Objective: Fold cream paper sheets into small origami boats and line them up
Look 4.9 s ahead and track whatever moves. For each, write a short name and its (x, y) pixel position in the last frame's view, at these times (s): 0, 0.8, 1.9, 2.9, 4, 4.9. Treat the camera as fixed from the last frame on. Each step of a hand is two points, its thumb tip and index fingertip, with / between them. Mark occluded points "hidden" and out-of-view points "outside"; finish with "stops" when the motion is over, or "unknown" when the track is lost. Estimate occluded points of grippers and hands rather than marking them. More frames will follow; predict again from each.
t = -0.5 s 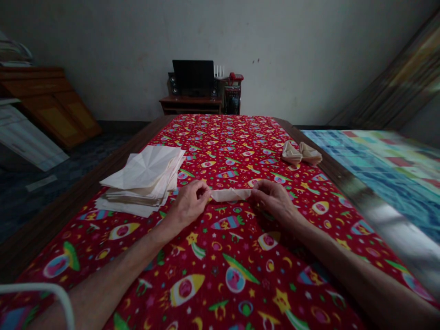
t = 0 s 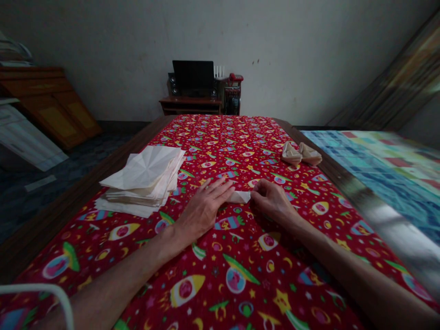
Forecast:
cream origami paper boat: (236, 197) (227, 195) (230, 199) (236, 204) (233, 213) (238, 219)
left hand: (218, 201)/(236, 190) (234, 216)/(240, 201) (212, 205)/(219, 200) (224, 203)/(227, 200) (229, 206)/(231, 209) (227, 213)/(236, 205)
right hand: (254, 193)/(255, 196) (232, 218)/(227, 198) (255, 214)/(245, 205) (251, 204)/(249, 208) (243, 208)/(248, 214) (250, 213)/(254, 223)

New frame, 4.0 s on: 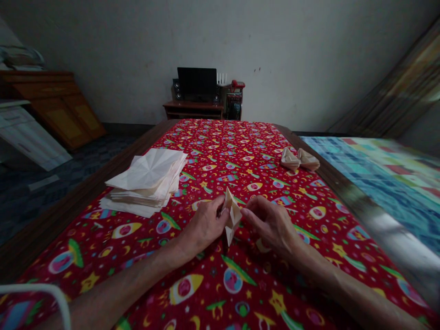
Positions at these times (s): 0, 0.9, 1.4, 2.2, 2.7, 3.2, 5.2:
cream origami paper boat: (232, 215) (237, 221) (238, 220) (234, 216) (238, 218) (242, 221) (273, 161)
left hand: (228, 208)/(231, 212) (226, 215)/(235, 207) (231, 221)/(236, 209) (236, 204)/(236, 199) (234, 206)/(239, 202) (231, 210)/(235, 194) (235, 213)/(237, 217)
right hand: (242, 211)/(247, 217) (248, 216)/(252, 226) (246, 217)/(249, 226) (247, 219)/(248, 208) (249, 218)/(244, 214) (249, 221)/(243, 219) (278, 156)/(277, 162)

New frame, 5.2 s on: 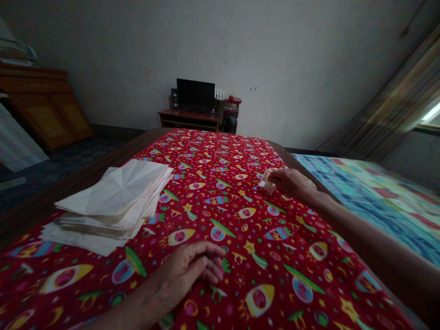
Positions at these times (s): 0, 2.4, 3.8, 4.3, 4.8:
creased cream paper sheet: (120, 190) (126, 185) (125, 187) (211, 206) (229, 232)
left hand: (219, 257)/(223, 257) (108, 212)/(119, 201) (105, 186)/(102, 194) (202, 239)/(203, 243) (214, 265)/(226, 249)
right hand: (273, 178)/(272, 184) (253, 241)/(259, 251) (251, 240)/(258, 252) (255, 242)/(250, 227) (257, 252)/(242, 250)

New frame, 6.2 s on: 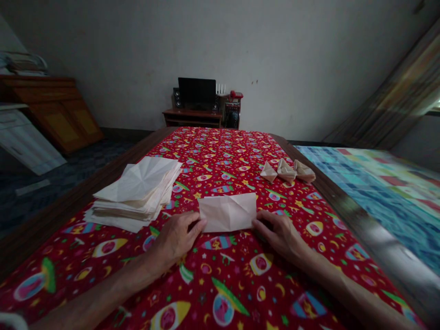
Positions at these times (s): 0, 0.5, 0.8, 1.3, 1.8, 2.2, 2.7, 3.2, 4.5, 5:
left hand: (204, 220)/(195, 233) (205, 215)/(198, 225) (210, 219)/(202, 229) (210, 221)/(200, 230) (209, 231)/(230, 226) (210, 240)/(234, 228) (211, 239)/(233, 226) (212, 242)/(233, 229) (199, 247)/(222, 235) (210, 239)/(226, 228)
right hand: (253, 222)/(257, 230) (251, 221)/(255, 228) (251, 221)/(255, 227) (251, 220)/(259, 230) (251, 221)/(256, 227) (251, 221)/(255, 227) (251, 219)/(256, 226) (252, 223)/(255, 227) (242, 261)/(233, 229) (248, 256)/(239, 230)

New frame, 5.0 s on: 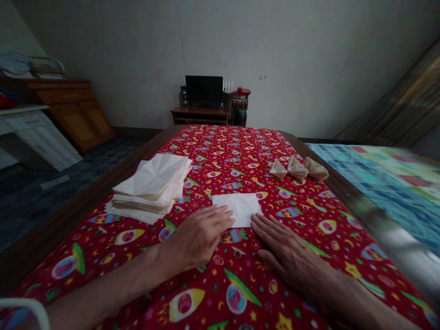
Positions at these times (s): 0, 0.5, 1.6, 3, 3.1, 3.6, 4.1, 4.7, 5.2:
left hand: (222, 233)/(237, 223) (230, 219)/(233, 201) (217, 228)/(226, 207) (222, 212)/(218, 219) (222, 210)/(217, 218) (220, 207)/(220, 202) (237, 230)/(247, 216) (237, 231)/(245, 216) (221, 233)/(232, 217)
right hand: (259, 251)/(250, 225) (264, 241)/(253, 224) (252, 225)/(243, 225) (254, 217)/(258, 224) (254, 216)/(258, 223) (252, 213)/(258, 221) (253, 213)/(258, 221) (241, 247)/(236, 216) (253, 246)/(245, 219)

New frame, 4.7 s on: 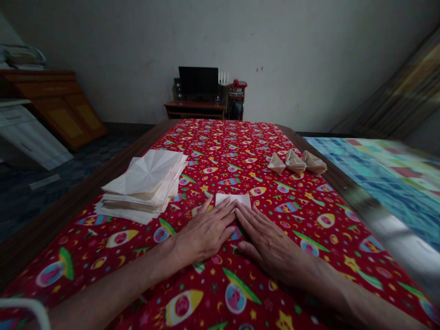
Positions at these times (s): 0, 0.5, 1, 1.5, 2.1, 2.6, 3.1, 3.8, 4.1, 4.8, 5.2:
creased cream paper sheet: (233, 203) (233, 206) (235, 206) (233, 206) (233, 206) (233, 205) (253, 184) (243, 201) stops
left hand: (234, 229)/(243, 213) (218, 230)/(229, 214) (233, 217)/(235, 200) (219, 218)/(226, 205) (216, 222)/(223, 219) (217, 221)/(225, 216) (211, 211)/(223, 202) (228, 228)/(237, 216) (234, 230)/(239, 227) (230, 215)/(226, 222) (229, 214)/(225, 221)
right hand: (239, 245)/(233, 213) (251, 243)/(243, 216) (242, 221)/(240, 199) (249, 224)/(244, 203) (257, 217)/(252, 214) (250, 213)/(253, 218) (272, 195)/(274, 198) (255, 226)/(252, 229) (254, 229)/(252, 234) (254, 220)/(253, 225) (261, 217)/(256, 217)

